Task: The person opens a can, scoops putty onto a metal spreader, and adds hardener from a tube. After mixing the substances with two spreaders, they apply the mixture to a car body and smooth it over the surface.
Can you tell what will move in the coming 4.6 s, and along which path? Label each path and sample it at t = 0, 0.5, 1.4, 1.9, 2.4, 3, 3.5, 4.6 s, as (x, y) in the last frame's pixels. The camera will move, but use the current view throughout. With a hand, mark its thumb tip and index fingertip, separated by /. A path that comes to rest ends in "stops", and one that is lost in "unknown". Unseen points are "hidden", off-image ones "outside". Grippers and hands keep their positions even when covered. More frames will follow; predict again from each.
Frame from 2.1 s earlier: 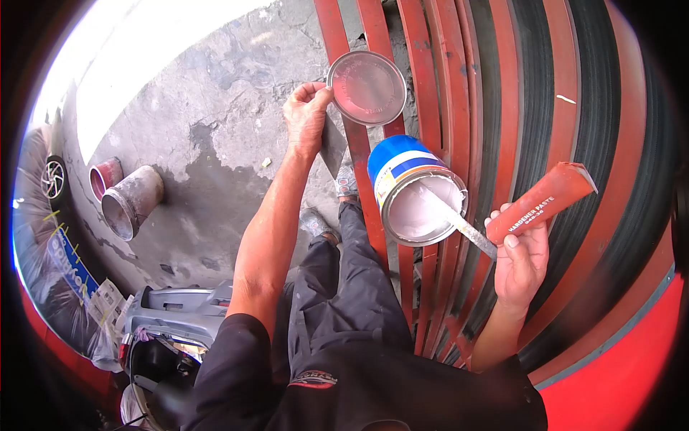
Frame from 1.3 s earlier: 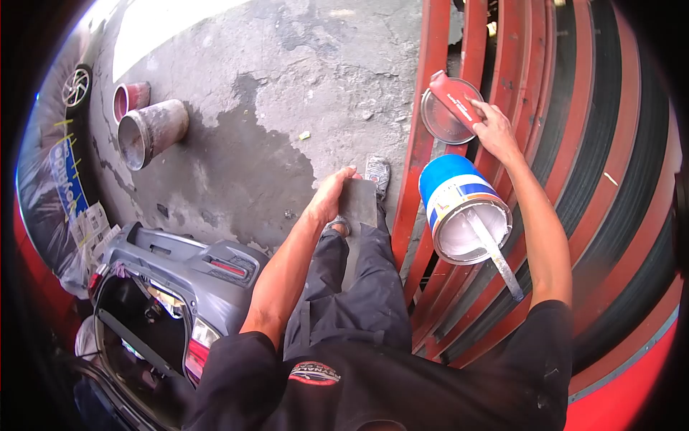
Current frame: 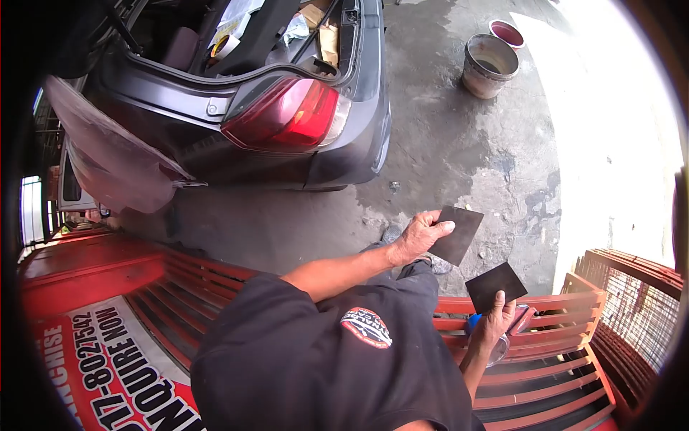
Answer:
dark metal spreader: (456, 235) (404, 230) (457, 251) (396, 231) (351, 227) (383, 241) (385, 236) (422, 256)
metal spreader: (495, 288) (426, 260) (454, 273) (429, 269) (385, 275) (382, 272) (364, 262) (407, 276)
left hand: (452, 225)/(448, 234) (396, 243)/(413, 224) (443, 271)/(453, 260) (389, 227)/(397, 216) (344, 226)/(360, 208) (384, 248)/(401, 246) (374, 213)/(399, 214) (405, 252)/(437, 244)
right hand: (500, 292)/(500, 283) (434, 257)/(444, 243) (468, 283)/(467, 268) (437, 268)/(443, 259) (391, 271)/(403, 260) (393, 269)/(404, 246) (365, 267)/(363, 245) (422, 265)/(437, 247)

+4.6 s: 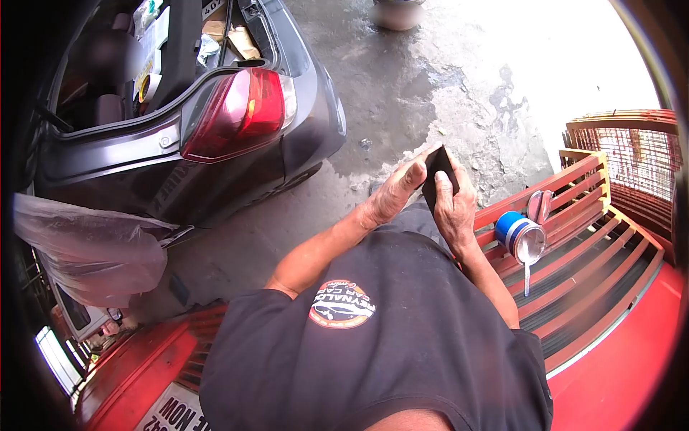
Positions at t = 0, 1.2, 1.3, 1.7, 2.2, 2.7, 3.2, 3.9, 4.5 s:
dark metal spreader: (437, 164) (468, 185) (487, 181) (545, 168) (555, 158) (521, 172) (469, 124) (456, 142) (454, 147)
metal spreader: (433, 191) (469, 223) (478, 218) (543, 203) (544, 193) (508, 193) (458, 138) (445, 148) (446, 151)
left hand: (423, 161)/(443, 148) (484, 191)/(487, 172) (492, 187)/(493, 176) (435, 179)/(424, 182) (472, 168)/(462, 166) (350, 172)/(349, 148) (319, 59)/(313, 44) (379, 133)/(368, 134) (391, 155)/(375, 143)
right hand: (441, 173)/(445, 151) (470, 203)/(473, 197) (478, 196)/(482, 191) (557, 176)/(549, 172) (559, 173)/(554, 166) (525, 181)/(522, 180) (474, 129)/(472, 130) (459, 141)/(457, 146) (459, 147)/(456, 151)

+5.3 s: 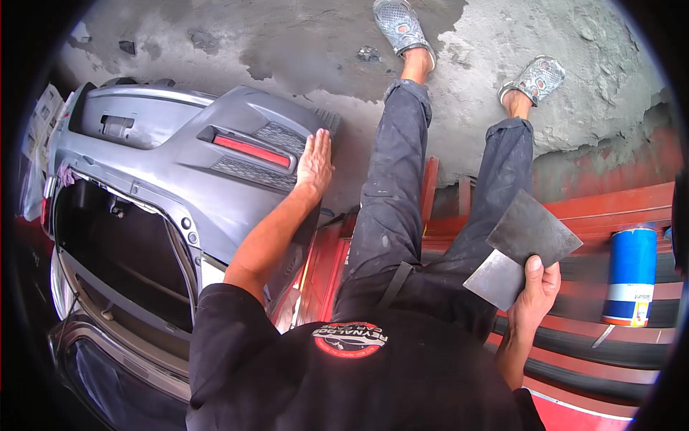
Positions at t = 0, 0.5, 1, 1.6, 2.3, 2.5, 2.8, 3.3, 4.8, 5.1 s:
dark metal spreader: (534, 231) (535, 226) (540, 217) (543, 207) (544, 204) (540, 204) (533, 208) (523, 205) (566, 406) (578, 405)
metal spreader: (495, 279) (501, 272) (510, 258) (525, 234) (529, 231) (523, 233) (514, 242) (503, 245) hidden hidden
long putty-coated stirring stick: (603, 336) (603, 336) (603, 336) (603, 336) (603, 336) (603, 336) (603, 336) (603, 336) (615, 328) (610, 343)
left hand: (332, 167)/(328, 138) (349, 181)/(347, 163) (328, 131)/(319, 111) (336, 168)/(335, 150) (335, 164)/(333, 146) (348, 198)/(344, 184) (378, 218)/(367, 202) (483, 215)/(477, 181) (570, 418)/(590, 399) (583, 419)/(599, 403)
right hand: (536, 260)/(532, 245) (540, 253)/(535, 237) (545, 238)/(538, 224) (555, 217)/(541, 216) (553, 212)/(545, 216) (550, 214)/(540, 210) (540, 223)/(533, 215) (525, 223)/(522, 209) (609, 341)/(606, 337) (597, 361)/(596, 356)

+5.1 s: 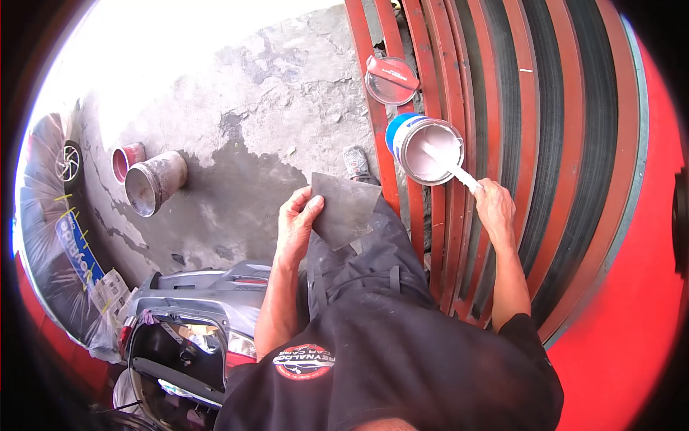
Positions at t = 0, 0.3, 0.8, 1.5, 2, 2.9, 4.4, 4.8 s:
red hardener paste tube: (393, 73) (393, 73) (393, 73) (393, 73) (393, 73) (393, 73) (387, 71) (395, 51)
dark metal spreader: (344, 208) (354, 187) (374, 165) (398, 175) (393, 179) (403, 175) (359, 185) (411, 161)
metal spreader: hidden (355, 219) (367, 212) (384, 204) (369, 207) (391, 205) (357, 209) hidden
long putty-coated stirring stick: (452, 168) (470, 188) (484, 197) (465, 192) (459, 190) (481, 214) (468, 163) (468, 163)
left hand: (321, 199)/(322, 185) (342, 178)/(344, 159) (365, 154)/(368, 145) (395, 155)/(396, 150) (384, 160)/(390, 157) (397, 162)/(401, 156) (338, 189)/(340, 181) (395, 160)/(396, 153)
right hand: (478, 186)/(482, 188) (491, 212)/(494, 208) (511, 232)/(511, 228) (498, 224)/(501, 214) (502, 218)/(500, 206) (504, 260)/(504, 247) (402, 88)/(405, 72) (402, 74)/(411, 63)

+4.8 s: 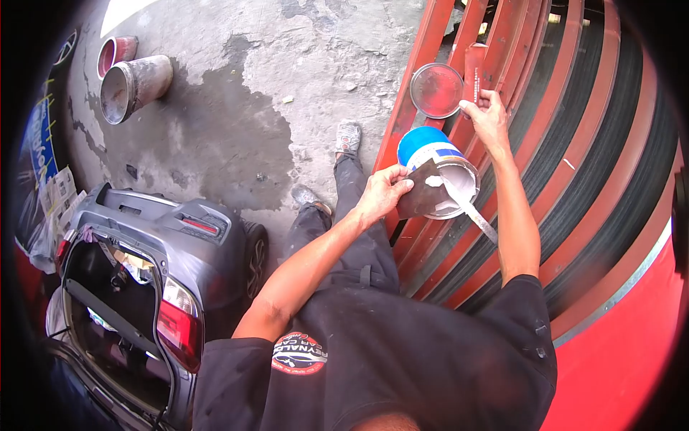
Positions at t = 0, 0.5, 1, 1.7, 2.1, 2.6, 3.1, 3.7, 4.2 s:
red hardener paste tube: (474, 78) (481, 111) (340, 173) (246, 259) (236, 308) (225, 341) (224, 347) (230, 348) (235, 352)
left hand: (409, 183)/(412, 176) (406, 183)/(405, 168) (339, 222)/(329, 195) (267, 291)/(260, 275) (256, 322)/(258, 316) (242, 351)/(239, 343) (239, 358)/(237, 349) (239, 354)/(236, 344) (234, 356)/(232, 349)
right hand: (463, 102)/(476, 93) (463, 140)/(474, 120) (340, 210)/(346, 177) (271, 279)/(260, 264) (256, 320)/(251, 315) (243, 347)/(242, 344) (242, 350)/(240, 346) (234, 352)/(232, 347) (237, 351)/(232, 347)

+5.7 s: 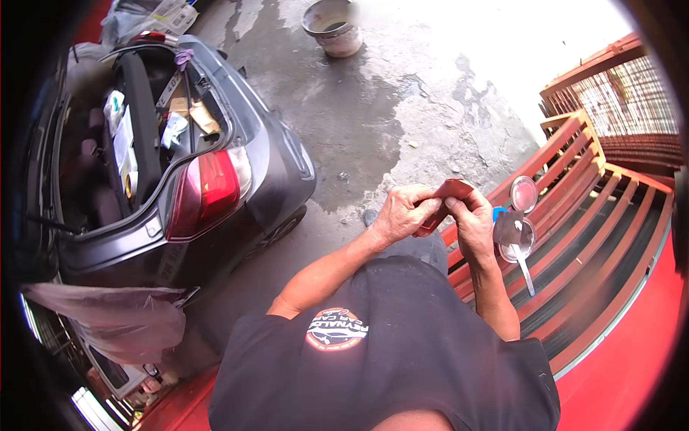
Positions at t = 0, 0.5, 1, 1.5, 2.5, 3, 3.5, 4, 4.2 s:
red hardener paste tube: (444, 203) (523, 218) (532, 247) (536, 218) (528, 196) (530, 198) (527, 202) (531, 198) (538, 199)
dark metal spreader: (514, 230) (514, 230) (510, 229) (510, 194) (502, 184) (504, 183) (501, 181) (485, 184) (484, 184)
left hand: (437, 202)/(439, 196) (495, 205)/(493, 199) (509, 218)/(506, 216) (512, 177)/(508, 176) (501, 163)/(498, 162) (501, 162)/(498, 160) (499, 162)/(496, 160) (486, 161)/(486, 167) (483, 161)/(484, 167)
right hand: (449, 199)/(444, 186) (527, 212)/(529, 200) (537, 237)/(534, 234) (536, 208)/(533, 203) (526, 184)/(523, 180) (527, 185)/(524, 184) (524, 189)/(522, 192) (528, 186)/(526, 183) (537, 188)/(534, 186)

